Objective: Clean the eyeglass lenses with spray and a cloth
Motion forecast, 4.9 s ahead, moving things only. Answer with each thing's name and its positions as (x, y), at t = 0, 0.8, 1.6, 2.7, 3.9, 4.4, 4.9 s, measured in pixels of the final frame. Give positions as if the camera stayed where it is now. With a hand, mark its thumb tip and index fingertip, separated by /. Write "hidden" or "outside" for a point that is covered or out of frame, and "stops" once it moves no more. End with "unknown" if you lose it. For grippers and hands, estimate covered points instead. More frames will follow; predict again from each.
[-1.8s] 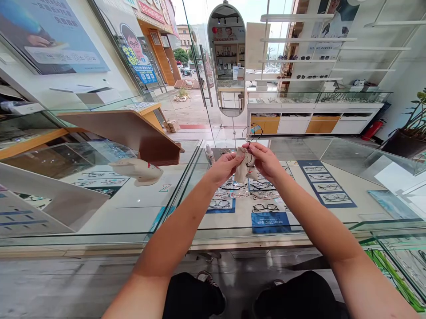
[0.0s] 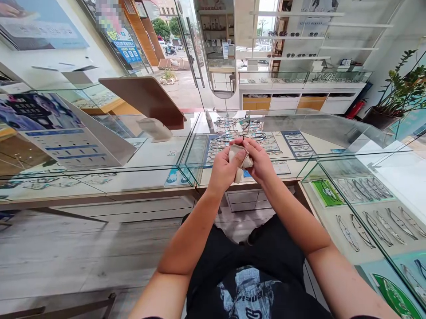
beige cleaning cloth: (238, 159) (242, 191) (244, 191) (233, 184) (231, 185) (218, 192) (200, 203)
black round-rimmed eyeglasses: (244, 135) (247, 179) (246, 176) (236, 177) (236, 185) (221, 190) (208, 198)
left hand: (248, 151)/(244, 153) (247, 176)/(249, 183) (241, 176)/(249, 182) (236, 171)/(236, 170) (234, 175)/(236, 177) (222, 182)/(219, 183) (203, 191)/(203, 194)
right hand: (242, 140)/(236, 142) (247, 170)/(243, 174) (247, 173)/(246, 177) (240, 179)/(241, 183) (236, 184)/(238, 190) (218, 192)/(223, 199) (206, 201)/(210, 206)

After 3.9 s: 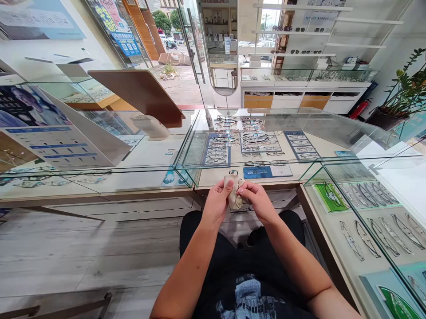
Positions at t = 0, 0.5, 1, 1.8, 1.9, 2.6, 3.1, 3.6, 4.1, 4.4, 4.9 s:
beige cleaning cloth: (232, 191) (218, 198) (198, 210) (201, 209) (200, 211) (208, 204) (212, 198) (220, 199) (222, 195) (222, 203) (218, 214)
black round-rimmed eyeglasses: (237, 191) (221, 196) (207, 204) (209, 207) (209, 206) (214, 203) (219, 201) (228, 197) (226, 200) (226, 209) (224, 215)
left hand: (235, 180)/(237, 181) (221, 187)/(218, 188) (201, 198)/(201, 200) (201, 195)/(202, 199) (203, 197)/(204, 200) (205, 186)/(209, 190) (222, 190)/(218, 183) (222, 182)/(227, 182) (229, 182)/(228, 183) (225, 185)/(229, 187) (221, 192)/(227, 191)
right hand: (237, 190)/(239, 196) (217, 199)/(223, 205) (203, 208)/(209, 213) (200, 214)/(208, 217) (204, 210)/(209, 214) (206, 206)/(211, 211) (217, 198)/(219, 204) (227, 194)/(229, 200) (225, 196)/(226, 202) (222, 206)/(225, 210) (219, 210)/(221, 214)

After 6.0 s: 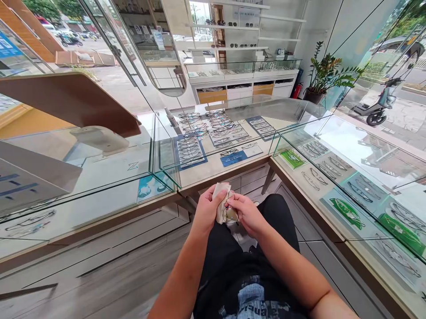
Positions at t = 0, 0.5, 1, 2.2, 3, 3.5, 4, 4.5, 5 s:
beige cleaning cloth: (222, 201) (222, 208) (233, 207) (225, 173) (215, 194) (214, 181) (197, 188) (195, 198) (180, 183)
black round-rimmed eyeglasses: (230, 206) (231, 214) (239, 213) (230, 175) (243, 180) (223, 182) (216, 193) (224, 184) (206, 164)
left hand: (228, 188)/(229, 186) (228, 196)/(229, 191) (240, 195)/(240, 190) (231, 167)/(228, 166) (202, 180)/(209, 178) (204, 172)/(213, 163) (180, 182)/(187, 170) (216, 195)/(203, 177) (207, 172)/(186, 154)
right hand: (226, 199)/(226, 205) (225, 210)/(226, 213) (235, 208)/(236, 212) (228, 170)/(232, 178) (247, 181)/(247, 184) (228, 191)/(227, 193) (222, 200)/(223, 203) (228, 181)/(232, 186) (222, 152)/(219, 165)

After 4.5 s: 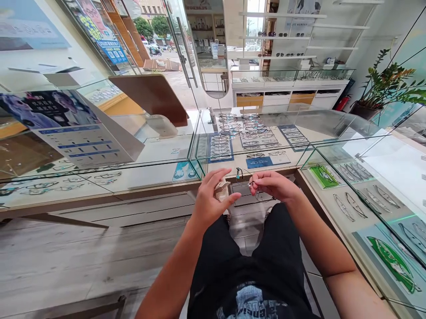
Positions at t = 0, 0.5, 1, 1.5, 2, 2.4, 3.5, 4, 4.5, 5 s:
beige cleaning cloth: (222, 190) (214, 173) (170, 109) (155, 94) (170, 95) (174, 98) (182, 107) (182, 111) (184, 114) (187, 114)
black round-rimmed eyeglasses: (250, 183) (239, 161) (234, 89) (233, 74) (235, 78) (238, 82) (243, 95) (239, 97) (241, 102) (243, 104)
left hand: (240, 192)/(232, 172) (239, 169)/(224, 148) (223, 104)/(179, 65) (216, 95)/(178, 54) (215, 96)/(194, 68) (218, 97)/(193, 67) (235, 109)/(206, 68) (223, 110)/(200, 81) (227, 115)/(206, 86) (229, 115)/(207, 85)
right hand: (255, 182)/(256, 188) (258, 152)/(251, 164) (260, 118)/(284, 71) (264, 97)/(283, 51) (261, 103)/(284, 54) (263, 105)/(282, 61) (270, 108)/(279, 76) (263, 109)/(276, 77) (263, 115)/(274, 92) (264, 118)/(275, 92)

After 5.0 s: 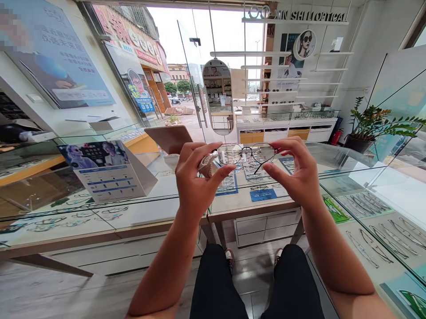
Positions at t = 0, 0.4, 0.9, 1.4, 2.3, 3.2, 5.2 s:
beige cleaning cloth: (208, 165) (207, 160) (221, 155) (222, 145) (214, 144) (217, 148) (208, 153)
black round-rimmed eyeglasses: (246, 156) (241, 152) (250, 148) (244, 137) (224, 135) (228, 141) (228, 153)
left hand: (237, 164)/(222, 145) (232, 159)/(220, 142) (242, 157)/(231, 141) (240, 146)/(230, 132) (222, 140)/(214, 134) (227, 144)/(220, 138) (199, 142)/(203, 146)
right hand: (262, 165)/(268, 147) (254, 161)/(261, 143) (260, 159)/(267, 141) (254, 145)/(258, 132) (236, 132)/(235, 133) (240, 135)/(241, 136) (235, 157)/(234, 158)

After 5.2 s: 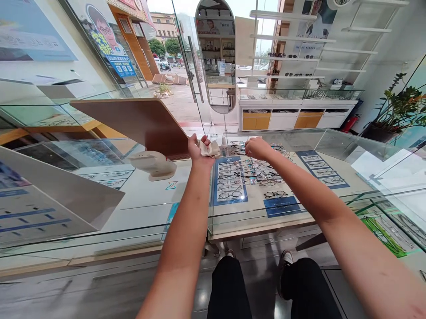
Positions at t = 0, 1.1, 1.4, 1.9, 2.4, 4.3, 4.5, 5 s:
beige cleaning cloth: (210, 149) (211, 149) (210, 148) (231, 183) outside (230, 201) (227, 204) (225, 152)
thin pink-framed eyeglasses: hidden hidden (239, 143) (252, 160) (275, 293) (241, 177) (237, 177) (233, 130)
left hand: (195, 130)/(201, 137) (196, 132)/(205, 136) (197, 130)/(205, 136) (238, 154)/(235, 162) (286, 314)/(265, 290) (248, 177)/(237, 185) (246, 177)/(236, 186) (238, 134)/(229, 144)
right hand: (249, 154)/(247, 155) (245, 149)/(243, 151) (246, 142)/(245, 144) (275, 159)/(270, 159) (286, 299)/(272, 288) (234, 318)/(244, 313) (258, 233)/(262, 234) (237, 133)/(238, 137)

